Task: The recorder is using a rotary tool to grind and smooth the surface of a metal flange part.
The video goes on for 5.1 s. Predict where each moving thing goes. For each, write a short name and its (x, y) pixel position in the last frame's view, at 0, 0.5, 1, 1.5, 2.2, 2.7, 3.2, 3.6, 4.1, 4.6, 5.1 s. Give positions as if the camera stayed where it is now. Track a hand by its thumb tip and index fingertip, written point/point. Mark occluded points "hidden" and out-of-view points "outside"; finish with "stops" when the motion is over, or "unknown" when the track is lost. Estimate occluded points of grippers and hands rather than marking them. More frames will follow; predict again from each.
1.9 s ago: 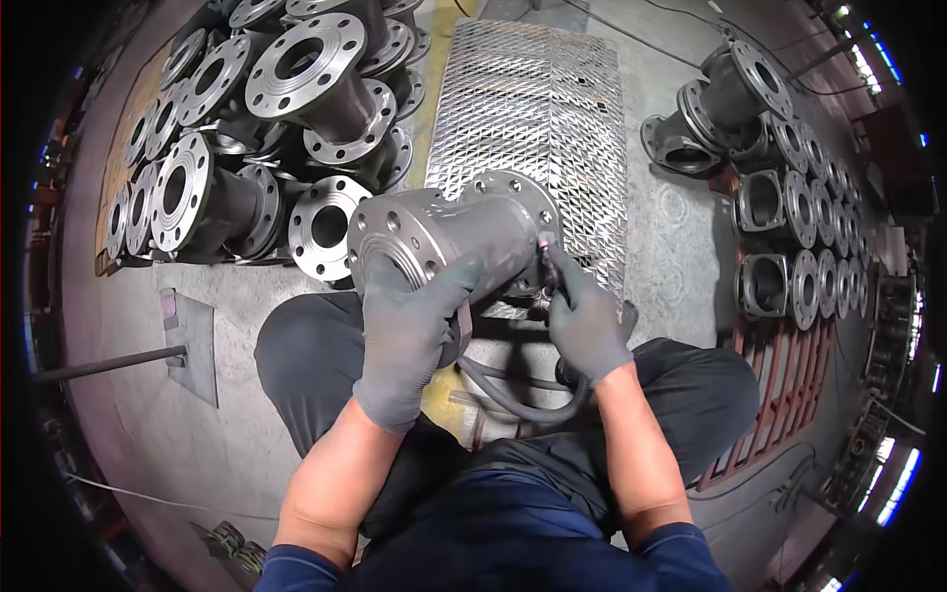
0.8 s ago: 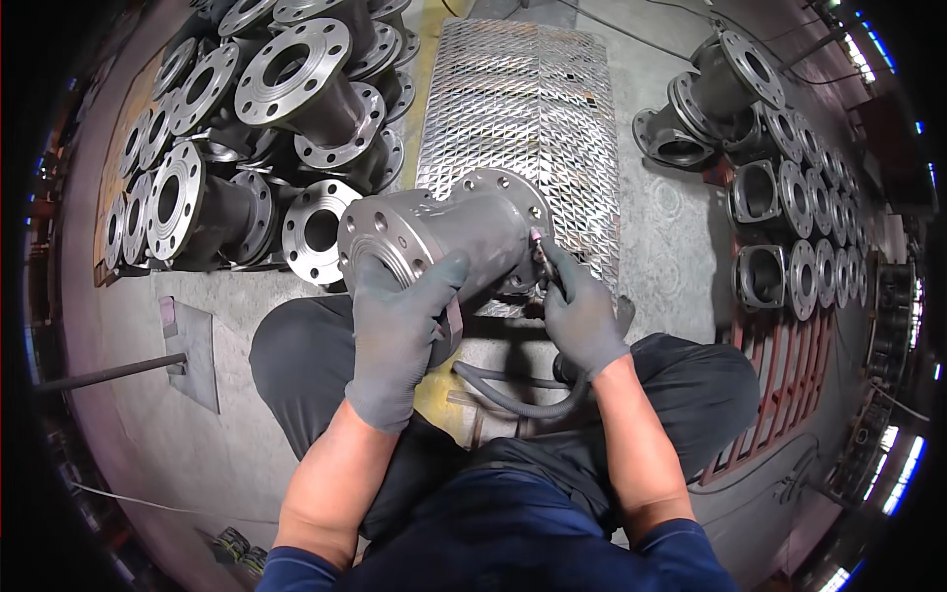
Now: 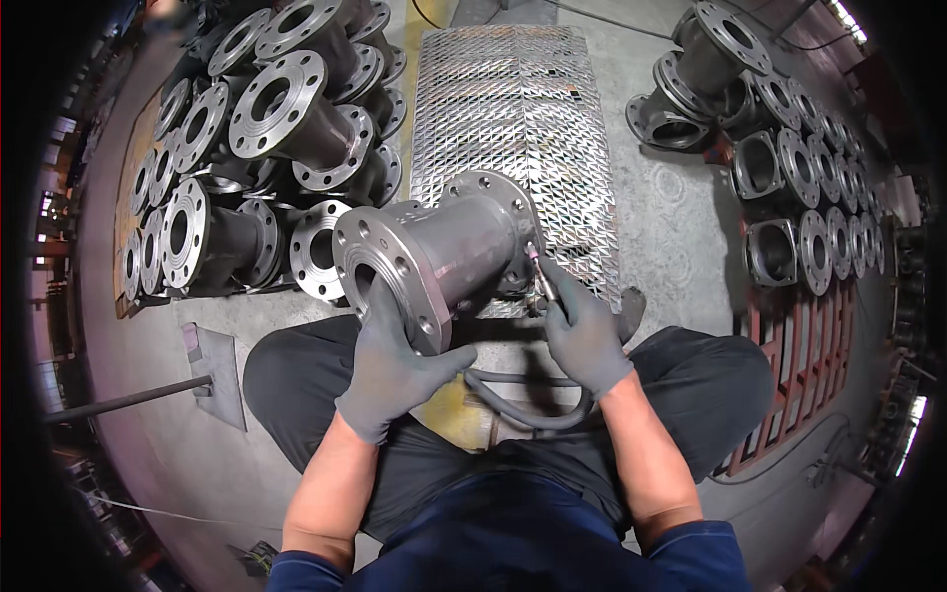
grey flanged metal valve casting: (436, 252) (437, 274) (432, 277) (430, 276) (428, 293) (426, 294) (426, 296) (426, 292) (424, 267) (420, 265) (417, 264)
rotary grinder with pink tip and hose: (543, 280) (517, 297) (495, 291) (518, 280) (518, 291) (515, 289) (517, 287) (515, 284) (531, 283) (448, 305) (448, 307)
left hand: (457, 344)/(404, 263) (423, 322)/(390, 269) (423, 322)/(392, 274) (416, 318)/(390, 272) (389, 290)/(393, 288) (397, 303)/(374, 264) (394, 291)/(394, 271) (372, 261)/(393, 266) (378, 254)/(373, 251) (377, 253)/(372, 261) (386, 242)/(364, 248)
right hand: (552, 305)/(545, 260) (527, 319)/(511, 268) (503, 309)/(477, 261) (529, 307)/(508, 258) (525, 316)/(512, 270) (527, 313)/(508, 265) (523, 308)/(508, 265) (524, 307)/(504, 269) (540, 306)/(529, 260) (481, 319)/(442, 282) (483, 314)/(438, 282)

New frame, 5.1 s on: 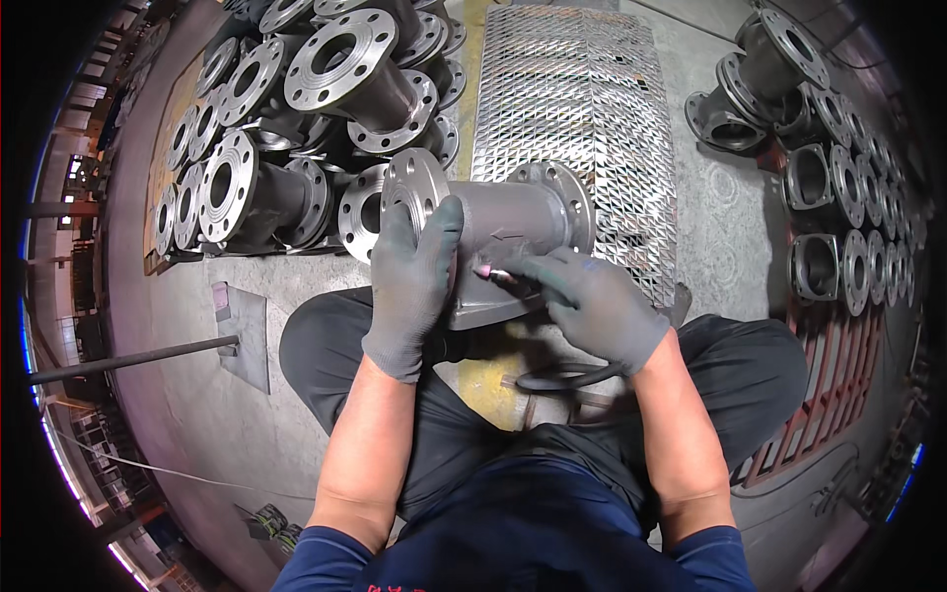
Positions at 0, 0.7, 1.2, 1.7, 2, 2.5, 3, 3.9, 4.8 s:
grey flanged metal valve casting: (490, 232) (491, 232) (490, 234) (493, 235) (483, 231) (486, 233) (484, 238) (487, 239) (350, 204)
rotary grinder with pink tip and hose: (513, 281) (512, 279) (604, 246) (629, 253) (582, 274) (566, 274) (588, 245) (597, 271) (626, 250)
left hand: (462, 205)/(431, 210) (460, 205)/(432, 217) (457, 205)/(432, 217) (453, 207)/(431, 221) (427, 204)/(422, 206) (429, 188)/(429, 201) (490, 207)/(468, 221) (492, 301)/(448, 227) (362, 224)/(320, 199)
right hand: (548, 292)/(507, 253) (547, 288)/(503, 255) (616, 263)/(601, 224) (632, 269)/(626, 238) (589, 292)/(587, 266) (569, 295)/(569, 278) (591, 261)/(589, 224) (603, 293)/(594, 254) (629, 271)/(627, 231)

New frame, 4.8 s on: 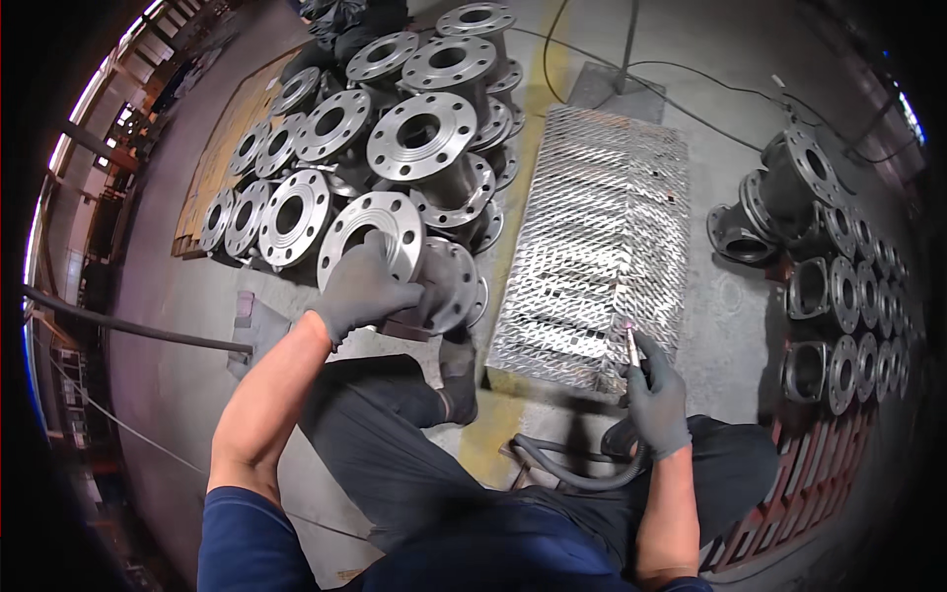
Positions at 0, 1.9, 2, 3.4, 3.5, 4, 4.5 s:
grey flanged metal valve casting: (793, 181) (768, 236) (757, 242) (554, 340) (543, 340) (542, 357) (589, 352)
rotary grinder with pink tip and hose: (633, 352) (764, 377) (761, 378) (591, 375) (588, 371) (649, 335) (692, 329)
left hand: (417, 292)/(381, 257) (759, 219)/(764, 215) (748, 226)/(753, 221) (554, 276)/(526, 278) (529, 274)/(509, 283) (544, 376)/(521, 374) (576, 393)/(570, 383)
right hand: (633, 371)/(637, 336) (760, 392)/(750, 363) (758, 393)/(748, 362) (562, 397)/(578, 388) (563, 390)/(579, 377) (631, 346)/(634, 331) (667, 333)/(665, 314)

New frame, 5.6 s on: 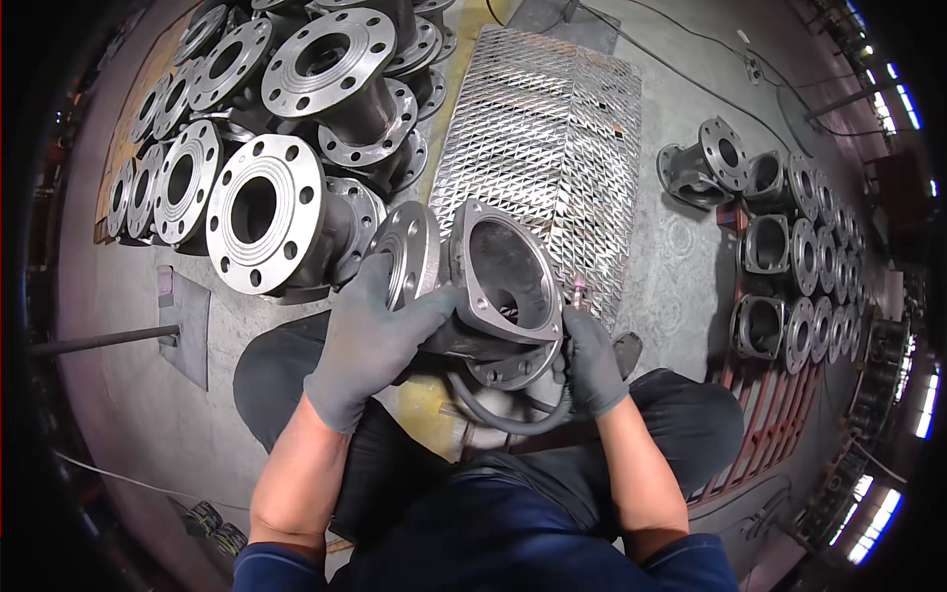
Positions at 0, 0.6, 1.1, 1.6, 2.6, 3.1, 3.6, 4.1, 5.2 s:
rotary grinder with pink tip and hose: (579, 305) (557, 257) (552, 263) (549, 258) (547, 256) (545, 247) (537, 244) (530, 244) (554, 273)
left hand: (446, 298)/(428, 267) (455, 307)/(430, 276) (457, 304)/(432, 270) (452, 303)/(428, 263) (447, 300)/(427, 259) (446, 300)/(429, 260) (456, 301)/(427, 260) (450, 296)/(426, 268) (387, 311)/(378, 280)
right hand: (575, 307)/(554, 315) (570, 270)/(556, 247) (566, 267)/(557, 255) (563, 264)/(555, 251) (565, 258)/(559, 249) (566, 256)/(558, 248) (559, 254)/(558, 247) (552, 249)/(555, 243) (581, 288)/(559, 265)

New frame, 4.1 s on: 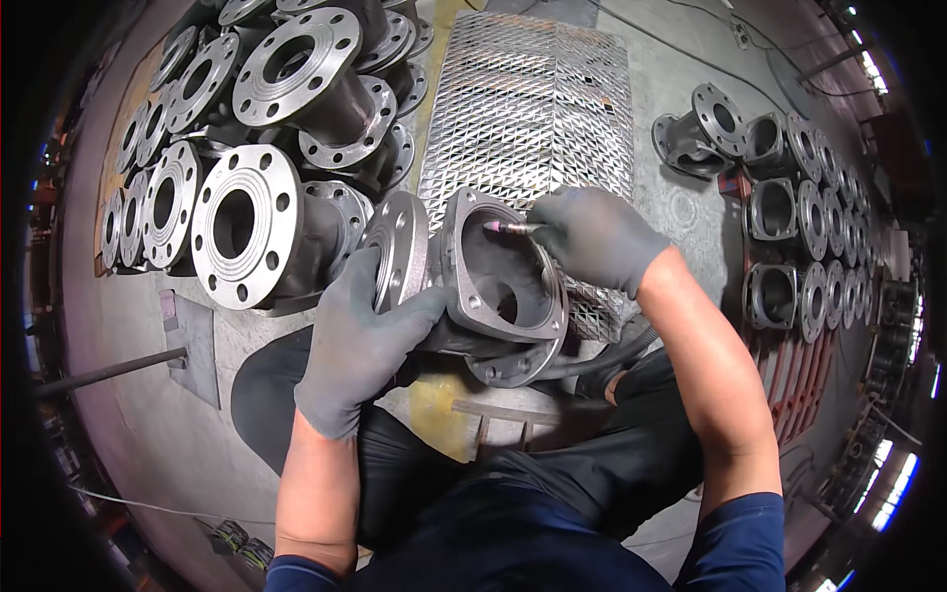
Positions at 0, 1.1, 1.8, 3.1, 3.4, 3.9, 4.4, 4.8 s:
grey flanged metal valve casting: (462, 284) (445, 290) (454, 287) (428, 292) (430, 291) stops
rotary grinder with pink tip and hose: (524, 229) (551, 258) (509, 263) (467, 242) (458, 218) (439, 243) (432, 260) (439, 257)
left hand: (441, 292)/(414, 265) (378, 314)/(368, 282) (413, 321)/(390, 285) (345, 313)/(347, 285) (354, 312)/(354, 280) (360, 314)/(357, 281) (371, 316)/(369, 283) (369, 314)/(363, 281)
right hand: (547, 233)/(550, 226) (580, 271)/(556, 248) (537, 256)/(531, 247) (487, 231)/(485, 230) (493, 221)/(487, 206) (472, 257)/(465, 230) (461, 262)/(455, 250) (472, 261)/(465, 246)

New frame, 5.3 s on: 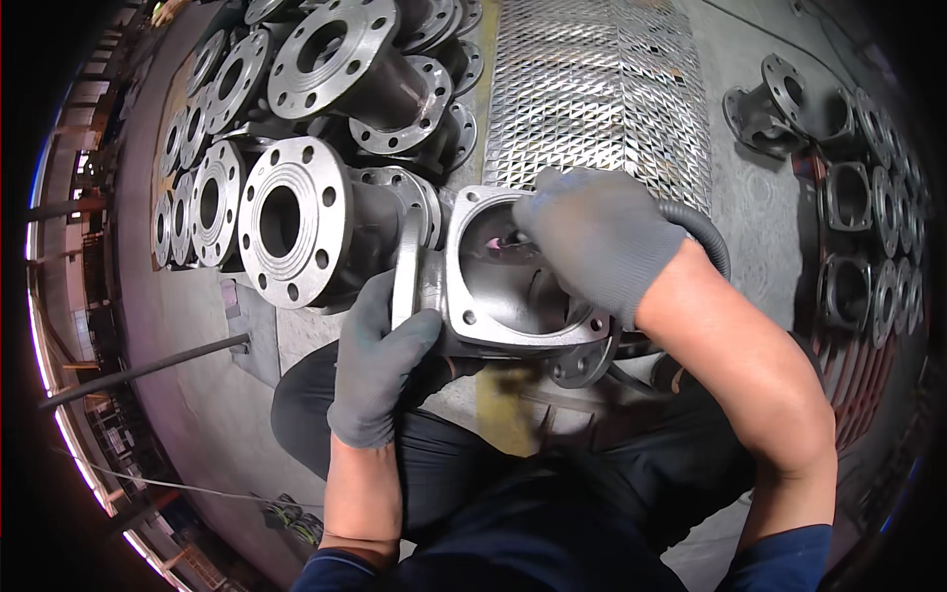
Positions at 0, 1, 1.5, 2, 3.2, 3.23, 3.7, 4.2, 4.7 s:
grey flanged metal valve casting: (507, 278) (531, 340) (528, 350) (526, 346) (528, 342) (526, 341) (532, 341) (548, 346) (548, 347)
rotary grinder with pink tip and hose: (513, 240) (662, 356) (636, 370) (624, 397) (611, 385) (609, 384) (578, 441) (560, 404) (555, 405)
left hand: (433, 318)/(427, 276) (571, 409)/(498, 330) (570, 418)/(514, 332) (569, 418)/(518, 332) (564, 414)/(515, 330) (563, 413)/(514, 330) (536, 420)/(491, 336) (553, 435)/(514, 358) (549, 430)/(511, 370)
right hand: (544, 237)/(549, 234) (729, 378)/(673, 335) (706, 400)/(667, 362) (676, 432)/(664, 404) (667, 422)/(642, 382) (668, 423)/(650, 387) (593, 473)/(590, 422) (568, 444)/(571, 410) (563, 443)/(564, 408)

